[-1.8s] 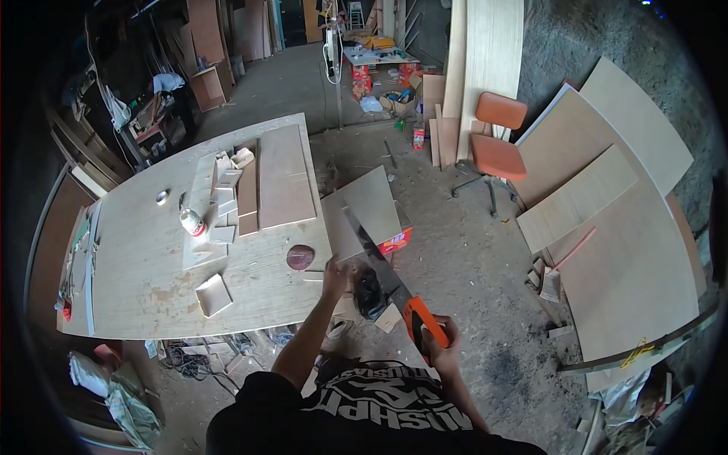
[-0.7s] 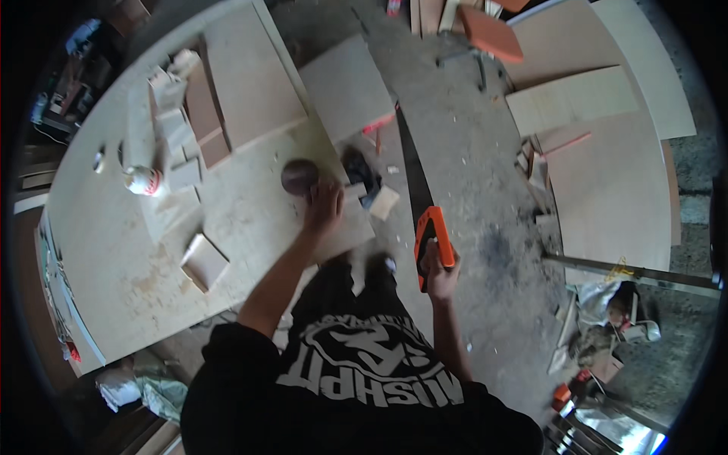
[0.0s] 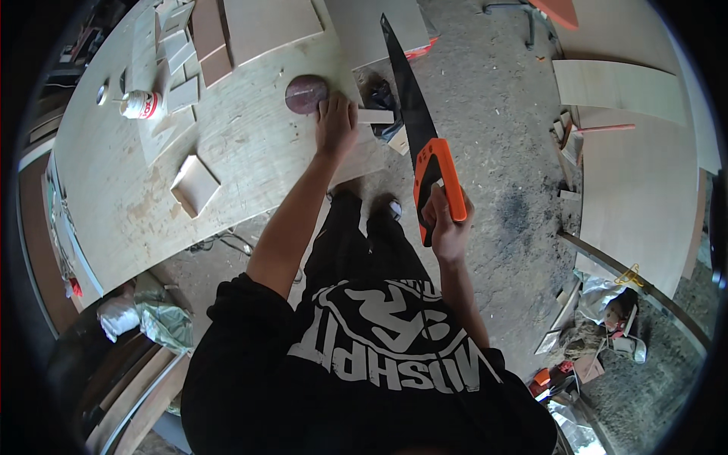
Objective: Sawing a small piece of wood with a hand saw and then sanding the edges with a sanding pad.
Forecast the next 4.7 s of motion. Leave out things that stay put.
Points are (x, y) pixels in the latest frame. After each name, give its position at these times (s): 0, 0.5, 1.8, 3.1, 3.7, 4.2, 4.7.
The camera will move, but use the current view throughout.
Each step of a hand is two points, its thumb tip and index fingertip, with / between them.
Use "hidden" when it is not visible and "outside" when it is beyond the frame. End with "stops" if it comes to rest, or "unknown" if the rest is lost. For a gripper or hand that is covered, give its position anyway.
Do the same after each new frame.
hand saw with orange handle: (422, 129) (419, 136) (403, 152) (412, 178) (402, 172) (400, 180) (406, 174)
small wood strip: (371, 116) (370, 117) (373, 120) (389, 114) (375, 119) (377, 126) (378, 119)
left hand: (354, 108)/(348, 104) (353, 112)/(344, 105) (368, 108)/(360, 83) (368, 112)/(361, 89) (356, 102)/(343, 77) (354, 101)/(359, 74) (362, 96)/(363, 81)
right hand: (436, 189)/(435, 204) (434, 191)/(436, 203) (422, 214)/(426, 228) (439, 264)/(443, 265) (416, 254)/(422, 259) (406, 255)/(409, 256) (417, 245)/(418, 246)

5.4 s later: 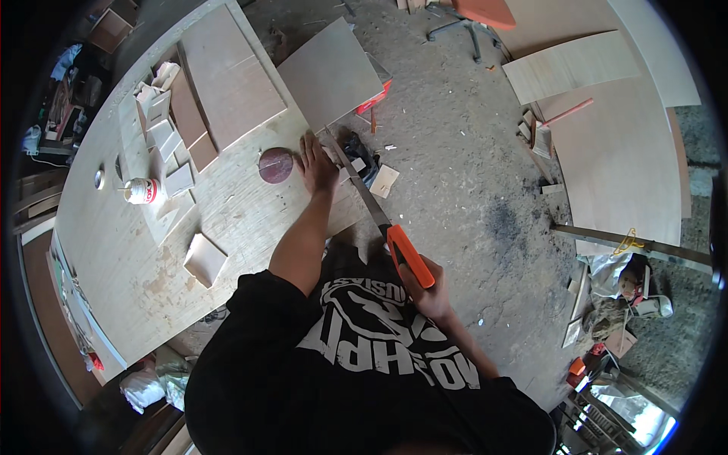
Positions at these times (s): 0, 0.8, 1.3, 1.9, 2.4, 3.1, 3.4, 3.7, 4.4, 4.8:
hand saw with orange handle: (375, 209) (370, 205) (377, 193) (338, 149) (354, 177) (365, 170) (359, 176) (361, 187) (369, 194) (380, 209)
right hand: (404, 269)/(403, 268) (404, 270)/(407, 275) (404, 254)/(406, 259) (356, 186)/(360, 190) (376, 223)/(382, 227) (389, 217)/(391, 225) (383, 222)/(386, 224) (387, 238)/(393, 243) (398, 252)/(405, 257) (415, 267)/(423, 272)

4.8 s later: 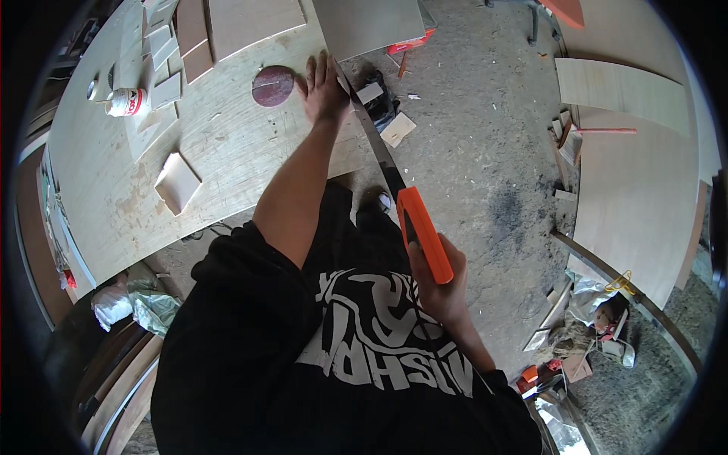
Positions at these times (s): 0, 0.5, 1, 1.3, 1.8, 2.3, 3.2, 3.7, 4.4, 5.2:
hand saw with orange handle: (387, 166) (394, 171) (393, 161) (392, 174) (389, 146) (380, 146) (373, 150) (377, 143) (379, 136) (371, 125)
small wood strip: (364, 96) (361, 96) (357, 92) (356, 99) (358, 105) (365, 109) (360, 110) (362, 101) (361, 106) (360, 113)
left hand: (341, 80)/(329, 55) (340, 77)/(330, 56) (344, 102)/(338, 87) (343, 108)/(334, 86) (345, 107)/(350, 97) (343, 108)/(346, 100) (333, 95)/(318, 72) (337, 87)/(321, 60) (347, 91)/(336, 62) (331, 76)/(315, 59)
right hand: (412, 250)/(419, 258) (417, 262)/(418, 262) (409, 234)/(424, 237) (410, 247)/(422, 252) (408, 215)/(419, 221) (402, 217)/(413, 222) (394, 216)/(407, 222) (396, 211)/(408, 218) (395, 204)/(407, 212) (387, 190)/(401, 198)

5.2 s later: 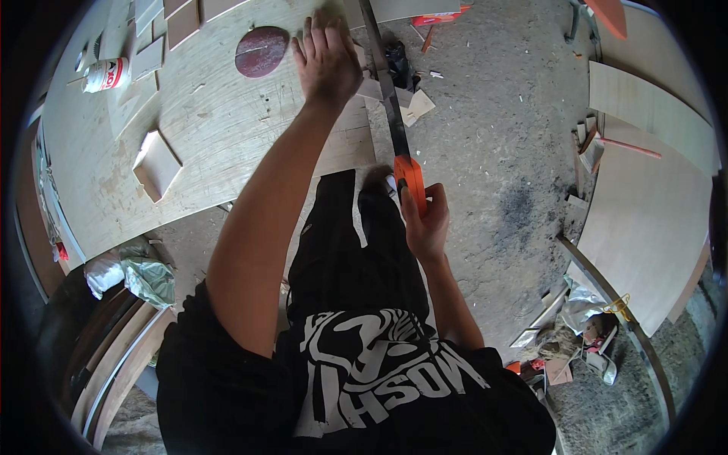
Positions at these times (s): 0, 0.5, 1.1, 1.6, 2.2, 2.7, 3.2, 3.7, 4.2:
small wood strip: (381, 91) (382, 84) (385, 87) (380, 92) (385, 92) (384, 75) (386, 77) (386, 77) (387, 84)
left hand: (349, 41)/(331, 19) (353, 38)/(340, 12) (347, 39)/(339, 15) (345, 38)/(334, 16) (348, 39)/(336, 15) (362, 39)/(346, 12) (375, 54)/(363, 60) stops
right hand: (403, 191)/(417, 202) (409, 183)/(422, 193) (398, 192)/(413, 199) (398, 185)/(414, 192) (393, 202)/(408, 204) (403, 198)/(414, 204) (404, 188)/(417, 195) (399, 175)/(413, 182) (397, 196)/(409, 199)

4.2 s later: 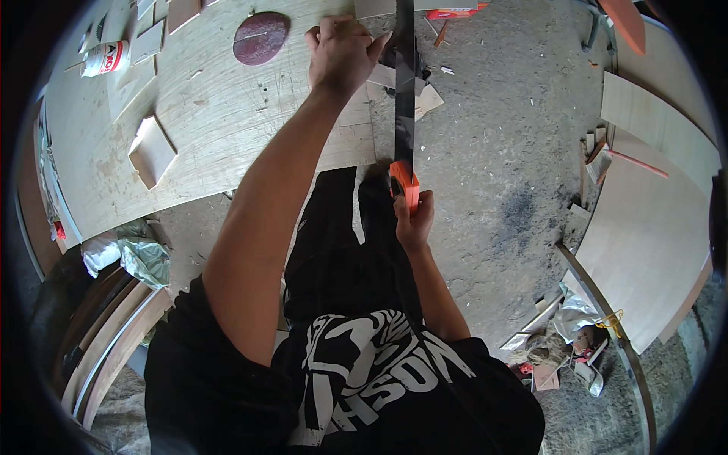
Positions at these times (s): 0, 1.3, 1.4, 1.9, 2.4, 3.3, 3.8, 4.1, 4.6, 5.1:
hand saw with orange handle: (405, 105) (402, 96) (402, 94) (393, 101) (399, 91) (399, 117) (399, 85) (398, 91) (399, 107) (402, 87)
right hand: (395, 194)/(408, 198) (399, 180)/(411, 188) (399, 179)/(411, 186) (395, 187)/(407, 192) (399, 175)/(411, 183) (399, 206)/(412, 211) (395, 165)/(408, 172) (394, 173)/(408, 177) (399, 193)/(412, 197) (402, 169)/(415, 174)

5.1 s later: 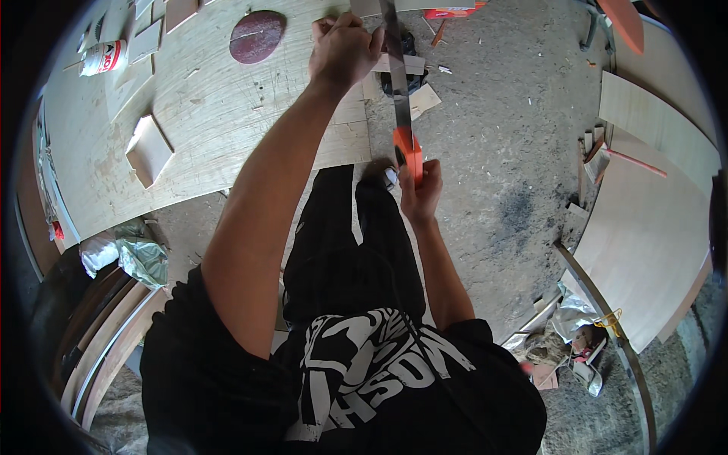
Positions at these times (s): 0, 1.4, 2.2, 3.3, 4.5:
hand saw with orange handle: (399, 85) (399, 77) (399, 76) (392, 96) (409, 70)
right hand: (400, 167)/(413, 172) (396, 156)/(407, 160) (392, 152)/(394, 163) (390, 180)/(391, 185) (398, 143)/(402, 154)

